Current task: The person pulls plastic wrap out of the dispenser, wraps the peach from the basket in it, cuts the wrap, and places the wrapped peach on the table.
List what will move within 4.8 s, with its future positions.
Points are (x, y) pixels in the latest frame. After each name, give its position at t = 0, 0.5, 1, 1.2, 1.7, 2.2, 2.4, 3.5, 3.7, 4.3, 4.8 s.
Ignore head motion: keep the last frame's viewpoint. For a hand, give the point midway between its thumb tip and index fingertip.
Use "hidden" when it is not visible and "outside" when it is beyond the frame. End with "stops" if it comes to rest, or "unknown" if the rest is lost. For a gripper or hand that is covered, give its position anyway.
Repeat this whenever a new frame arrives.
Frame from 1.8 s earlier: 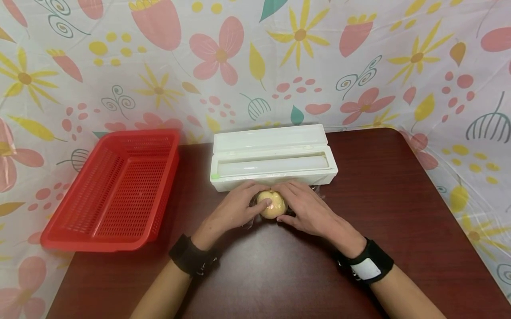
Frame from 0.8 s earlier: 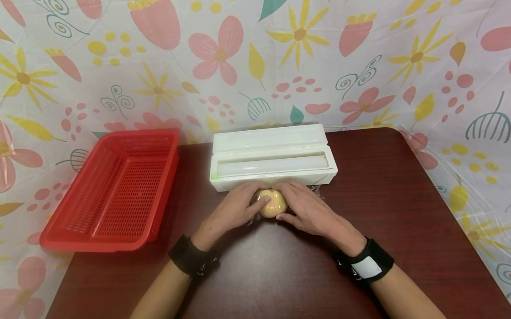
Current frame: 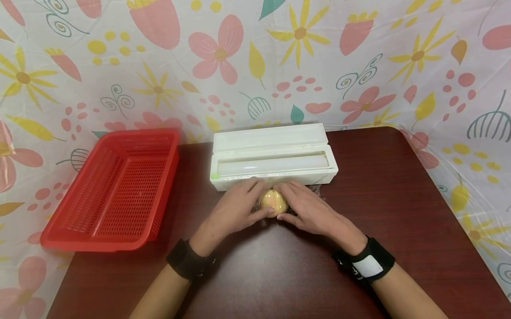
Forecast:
yellow-pink peach: (273, 203) (274, 203) (273, 203) (273, 203) (272, 202) (271, 201) (271, 201) (271, 202) (269, 201) (263, 205) (263, 204)
sheet of clear plastic wrap: (275, 202) (276, 202) (276, 202) (276, 202) (276, 201) (275, 200) (275, 200) (275, 202) (271, 201) (261, 206) (261, 205)
left hand: (280, 199) (281, 206) (280, 205) (280, 205) (279, 204) (278, 204) (277, 204) (276, 199) (276, 199) (274, 203) (272, 205)
right hand: (282, 204) (282, 204) (282, 203) (282, 203) (281, 202) (281, 199) (282, 200) (250, 171) (232, 172) (223, 177) (231, 177)

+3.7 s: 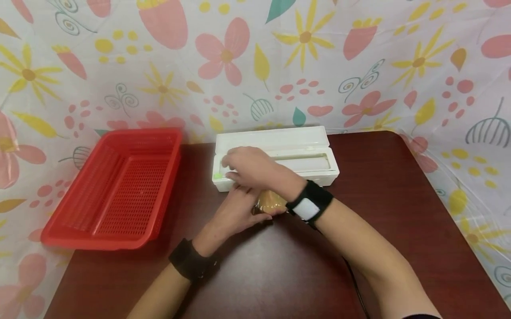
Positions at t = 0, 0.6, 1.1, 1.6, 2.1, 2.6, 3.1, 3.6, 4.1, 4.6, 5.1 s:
sheet of clear plastic wrap: (273, 202) (263, 206) (263, 205) (263, 206) (264, 204) (265, 203) stops
right hand: (235, 172) (226, 178) (234, 177) (235, 177) (239, 175) (242, 172) (245, 173) (247, 173) (246, 172) (245, 171) (243, 175)

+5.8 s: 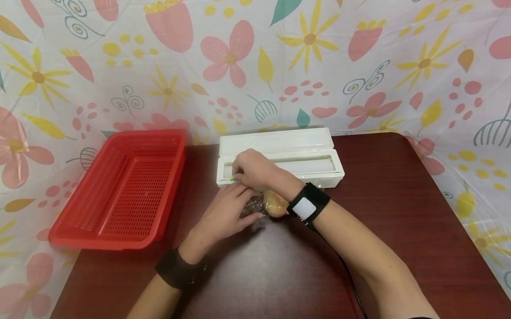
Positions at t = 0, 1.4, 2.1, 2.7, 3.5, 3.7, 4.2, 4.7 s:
sheet of clear plastic wrap: (270, 205) (282, 201) stops
green slide cutter tab: (234, 179) (233, 178) (233, 178) (258, 176) (291, 174) (312, 173) (331, 172) (337, 172)
left hand: (267, 205) (239, 179) stops
right hand: (243, 180) (244, 179) (248, 178) (273, 175) (300, 175) (319, 173) (343, 173) (349, 172)

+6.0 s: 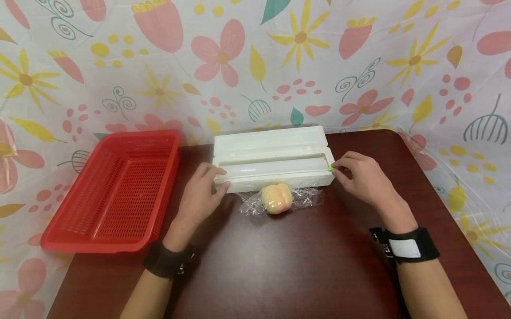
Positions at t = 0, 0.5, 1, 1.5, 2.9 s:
left hand: (234, 179) (245, 184) (271, 200) (280, 204) (278, 208)
right hand: (341, 169) (334, 170) (303, 190) (289, 200) (284, 199)

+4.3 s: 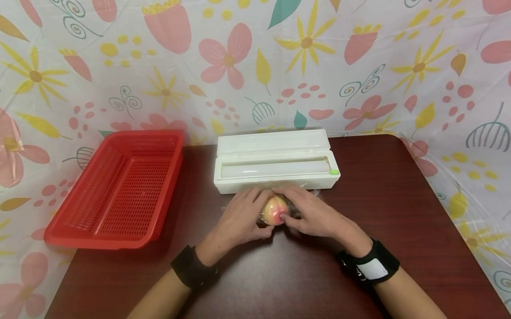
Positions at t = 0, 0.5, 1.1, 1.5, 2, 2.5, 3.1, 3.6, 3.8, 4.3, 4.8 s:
yellow-pink peach: (275, 210) (273, 208) (273, 205) (274, 206) (280, 200) (283, 198) (284, 198) (287, 193) (289, 191) (290, 192) (284, 200)
sheet of clear plastic wrap: (277, 208) (274, 208) (267, 213) (268, 214) (269, 207) (268, 204) (269, 204) (272, 195) (272, 190) (277, 187) (279, 195)
left hand: (281, 211) (279, 208) (277, 207) (279, 206) (269, 194) (258, 196) (252, 190) (283, 216) (288, 216) (287, 209) (284, 206)
right hand: (285, 203) (284, 206) (284, 205) (285, 205) (290, 201) (293, 200) (294, 200) (297, 195) (299, 193) (296, 196) (289, 203)

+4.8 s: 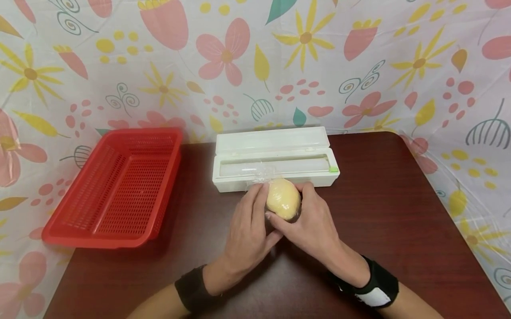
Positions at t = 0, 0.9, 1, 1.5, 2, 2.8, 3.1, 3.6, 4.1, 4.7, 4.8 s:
yellow-pink peach: (283, 198) (274, 200) (270, 199) (257, 190) (268, 197) (275, 204) (276, 205) (277, 209) (278, 212) (284, 229) (285, 231)
sheet of clear plastic wrap: (278, 193) (274, 199) (274, 201) (272, 205) (282, 214) (293, 212) (291, 209) (287, 209) (285, 208) (288, 220) (288, 222)
left hand: (283, 205) (278, 203) (275, 201) (264, 194) (277, 202) (284, 207) (284, 207) (285, 211) (285, 214) (287, 229) (288, 231)
right hand: (287, 202) (282, 208) (281, 207) (281, 212) (282, 218) (301, 206) (304, 200) (307, 193) (307, 188) (301, 202) (301, 203)

